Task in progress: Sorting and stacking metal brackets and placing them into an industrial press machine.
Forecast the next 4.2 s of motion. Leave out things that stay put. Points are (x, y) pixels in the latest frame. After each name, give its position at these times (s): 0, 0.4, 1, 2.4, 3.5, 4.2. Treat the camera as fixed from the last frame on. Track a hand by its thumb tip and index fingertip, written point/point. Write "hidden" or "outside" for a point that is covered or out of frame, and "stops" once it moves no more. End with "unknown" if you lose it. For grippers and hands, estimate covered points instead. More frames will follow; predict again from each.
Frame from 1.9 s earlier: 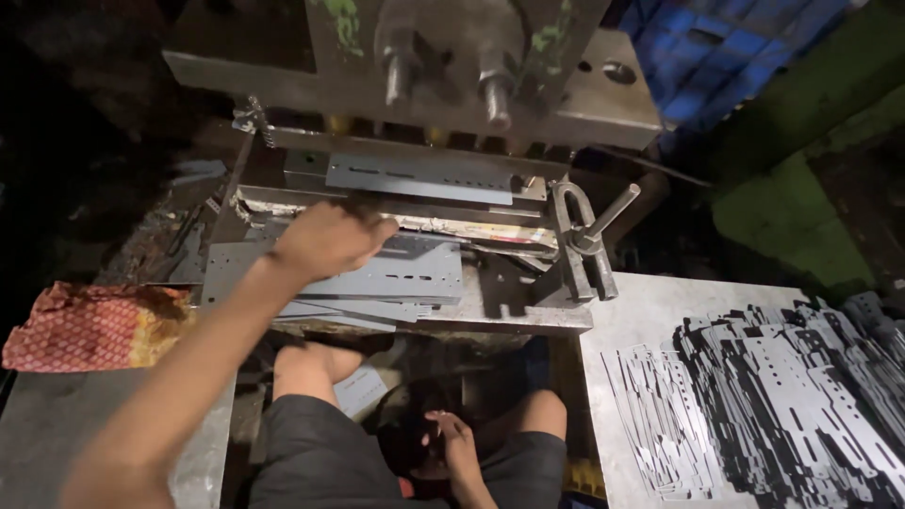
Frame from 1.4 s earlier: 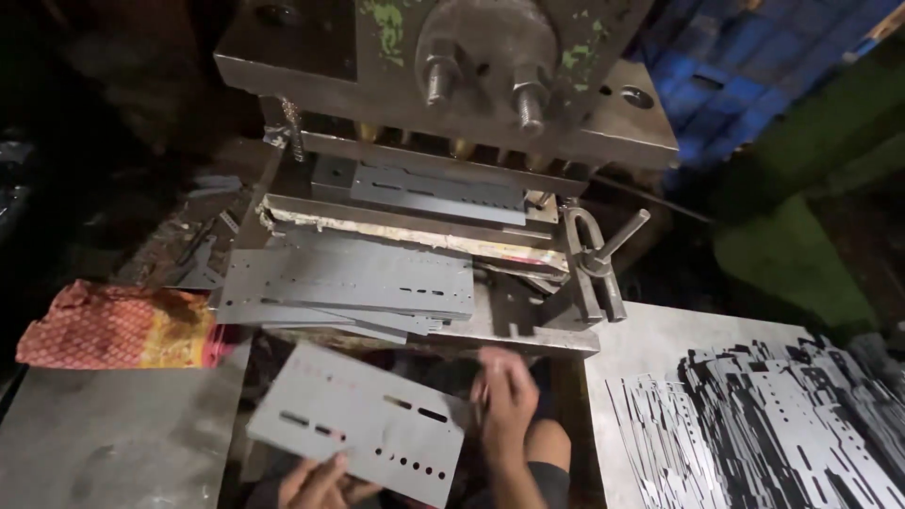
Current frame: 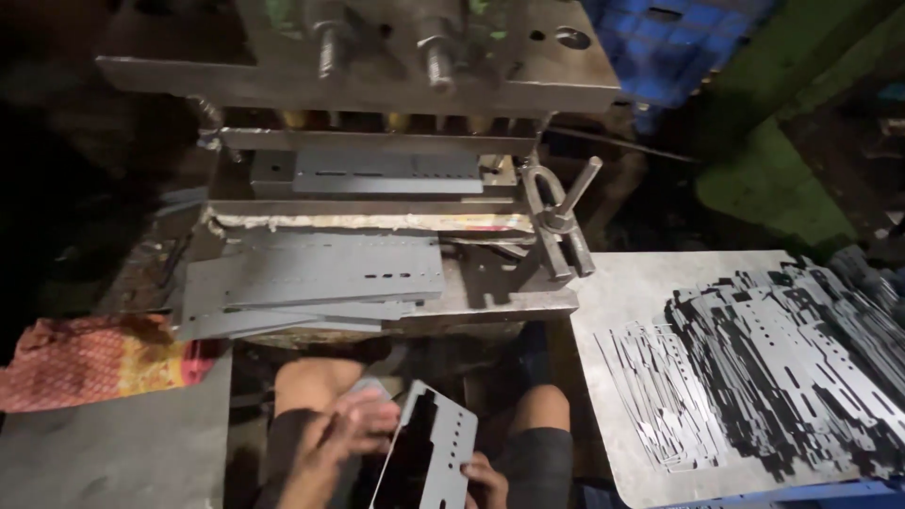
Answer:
grey perforated metal sheet: hidden (424, 457) (351, 437) (393, 174) (536, 417) hidden
grey perforated metal sheet: (389, 170) (389, 170) (389, 170) (466, 461) (385, 185) (385, 185)
left hand: (352, 405)/(372, 385) (388, 417)/(408, 403) (302, 455)/(319, 417) (419, 438)/(450, 405) (368, 188)/(382, 202) (314, 342)/(339, 299)

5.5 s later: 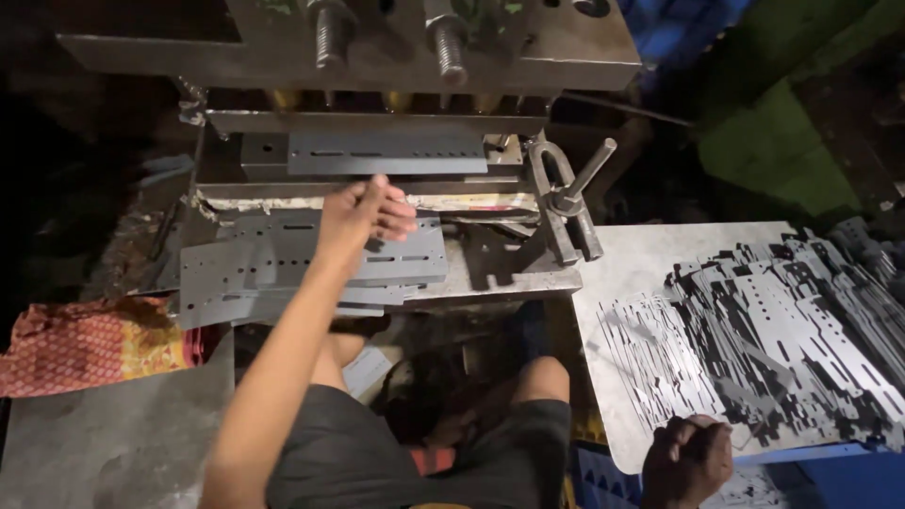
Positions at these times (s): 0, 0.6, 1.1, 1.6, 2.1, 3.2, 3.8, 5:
grey perforated metal sheet: (387, 153) (387, 153) (387, 153) (405, 158) (451, 402) (331, 302) (412, 150) (409, 173)
grey perforated metal sheet: (353, 252) (353, 252) (336, 224) (323, 261) (392, 146) (397, 158) (463, 375) (322, 245)
left hand: (375, 177)/(394, 197) (390, 273)/(383, 254) (332, 243)/(342, 211) (293, 300)/(277, 319) (388, 159)/(408, 180) (280, 323)/(281, 287) (404, 164)/(416, 185) (294, 270)/(292, 238)
right hand: (725, 429)/(686, 430) (540, 384)/(519, 384) (508, 365)/(496, 367) (467, 180)/(450, 203) (533, 402)/(511, 410) (446, 163)/(433, 179) (529, 393)/(520, 416) (483, 215)/(478, 217)

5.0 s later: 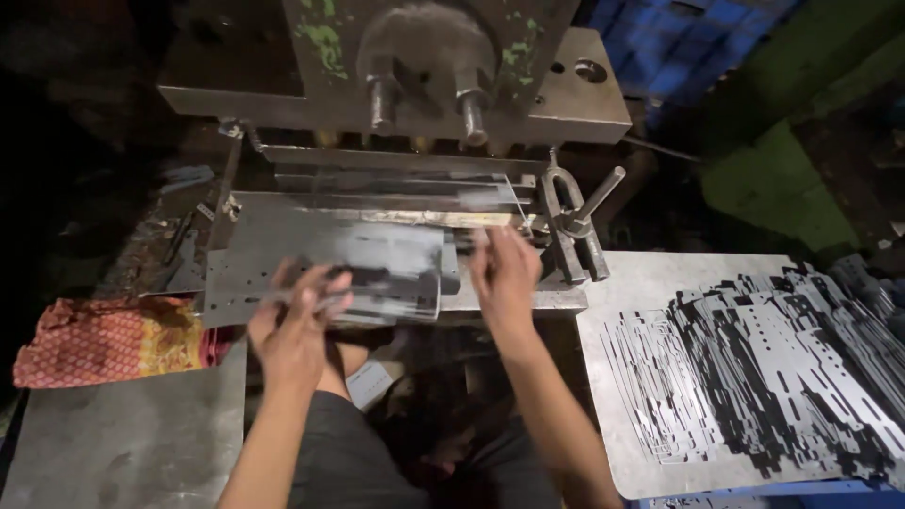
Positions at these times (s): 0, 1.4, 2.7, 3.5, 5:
grey perforated metal sheet: (332, 262) (402, 180) hidden hidden hidden
grey perforated metal sheet: hidden (351, 250) (398, 179) (398, 179) (466, 418)
grey perforated metal sheet: hidden hidden (353, 266) (345, 241) (399, 179)
left hand: (305, 285)/(303, 255) (347, 256)/(369, 223) (401, 269)/(397, 264) (310, 270)/(320, 240) (418, 395)/(450, 367)
right hand: (487, 237)/(482, 239) (519, 380)/(499, 370) (726, 438)/(697, 423) (510, 357)/(510, 339) (504, 342)/(490, 349)

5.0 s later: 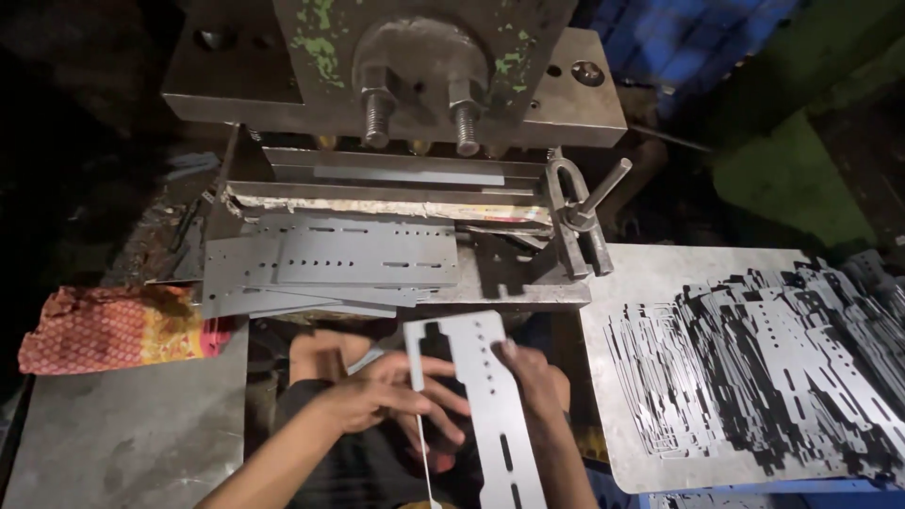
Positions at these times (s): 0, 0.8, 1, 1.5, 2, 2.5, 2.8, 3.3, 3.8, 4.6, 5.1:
grey perforated metal sheet: (474, 421) (413, 166) (413, 166) (413, 166) (419, 175) (613, 394) hidden hidden hidden hidden hidden
grey perforated metal sheet: (410, 173) (432, 405) (434, 407) (468, 414) (342, 281) (419, 184) (419, 184) (419, 184) (419, 184) (699, 412) hidden
grey perforated metal sheet: (366, 253) (366, 253) (366, 253) (366, 253) (366, 253) (366, 253) (366, 253) (384, 247) (255, 341) (407, 186) (407, 186)
left hand: (426, 398)/(459, 368) (389, 176)/(407, 191) (419, 214)/(436, 229) (424, 403)/(464, 381) (309, 312)/(303, 273) (399, 206)/(406, 218) (401, 300)/(397, 277) (330, 256)/(337, 231) (241, 382)/(235, 359) (406, 220)/(419, 233) (378, 305)/(376, 283)
right hand: (515, 343)/(500, 349) (525, 374)/(508, 395) (531, 386)/(511, 400) (511, 350)/(502, 366) (496, 202)/(484, 210) (680, 471)/(652, 482) (669, 456)/(644, 444) (511, 439)/(488, 446) (473, 252)/(459, 265) (717, 469)/(707, 462) (528, 412)/(527, 393)

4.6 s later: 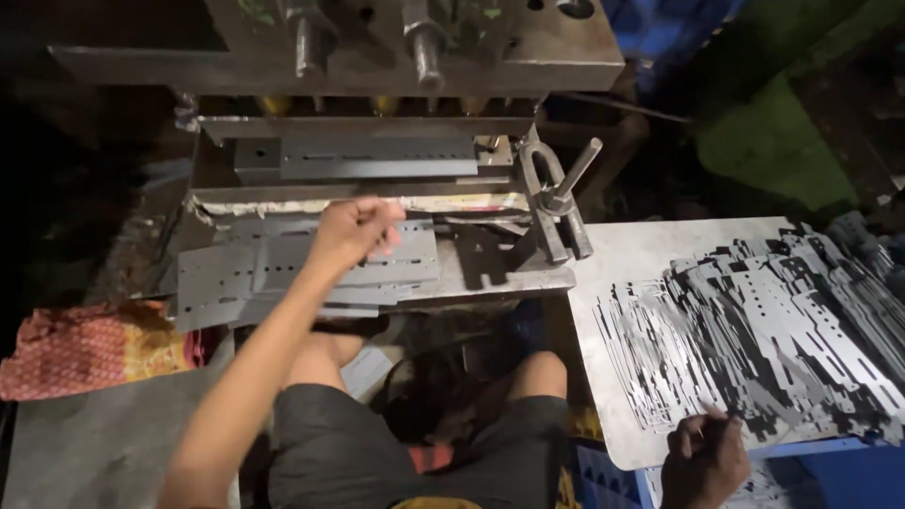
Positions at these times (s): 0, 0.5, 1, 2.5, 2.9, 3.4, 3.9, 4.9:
grey perforated metal sheet: (379, 156) (379, 156) (379, 156) (435, 394) (470, 387) (337, 335) (382, 167) (382, 167)
grey perforated metal sheet: (342, 254) (342, 254) (338, 243) (384, 162) (384, 162) (384, 162) (465, 358) (487, 394)
left hand: (380, 203)/(395, 216) (361, 290)/(357, 269) (350, 244)/(355, 224) (384, 169)/(396, 192) (453, 334)/(480, 332) (283, 346)/(317, 308) (369, 194)/(386, 191) (439, 366)/(477, 343)
right hand: (701, 414)/(693, 409) (520, 383)/(518, 365) (494, 403)/(494, 384) (517, 402)/(510, 428) (535, 350)/(515, 352) (412, 193)/(392, 199) (534, 353)/(527, 368) (526, 329)/(508, 348)

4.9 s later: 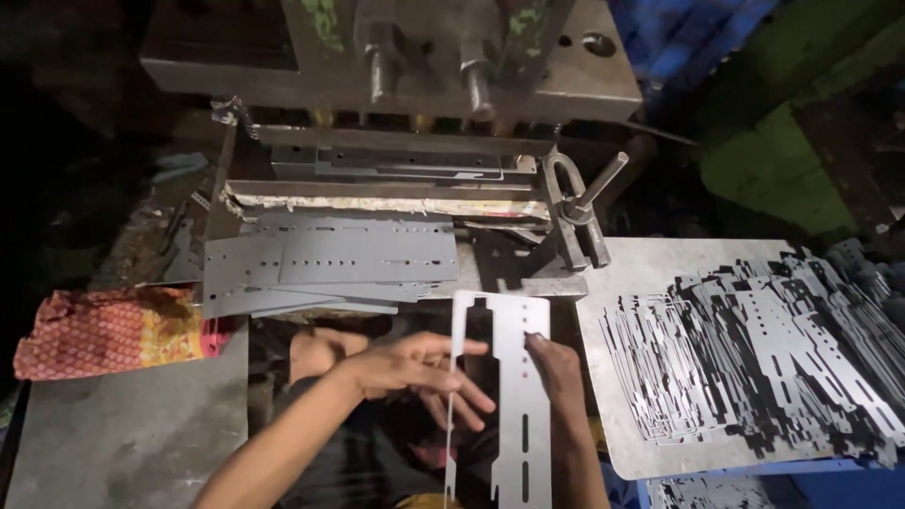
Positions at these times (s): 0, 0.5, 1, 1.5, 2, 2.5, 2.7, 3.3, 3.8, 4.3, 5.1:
grey perforated metal sheet: (410, 164) (417, 163) (581, 356) hidden hidden hidden hidden hidden hidden hidden hidden
grey perforated metal sheet: (498, 403) (341, 284) (403, 169) (403, 169) (403, 169) (403, 169) (403, 169) (673, 382) hidden hidden hidden
grey perforated metal sheet: (368, 250) (368, 250) (368, 250) (368, 250) (350, 226) (306, 354) (299, 282) (400, 160) (400, 160) (400, 160) (415, 205)
grey perforated metal sheet: hidden hidden hidden hidden hidden hidden hidden (356, 257) (356, 257) (321, 204) (321, 207)
left hand: (455, 373)/(490, 351) (312, 324)/(322, 280) (401, 172)/(416, 186) (383, 291)/(383, 266) (380, 231)/(368, 216) (263, 376)/(275, 360) (283, 314)/(292, 305) (399, 182)/(409, 200) (388, 292)/(380, 272) (341, 232)/(351, 200) (316, 239)/(314, 248)
right hand: (537, 340)/(517, 358) (483, 177)/(464, 184) (668, 421)/(641, 424) (624, 419)/(610, 411) (507, 375)/(496, 368) (474, 264)/(456, 262) (473, 182)/(452, 194) (711, 448)/(683, 434) (527, 403)/(521, 389) (482, 399)/(471, 394) (475, 244)/(468, 271)

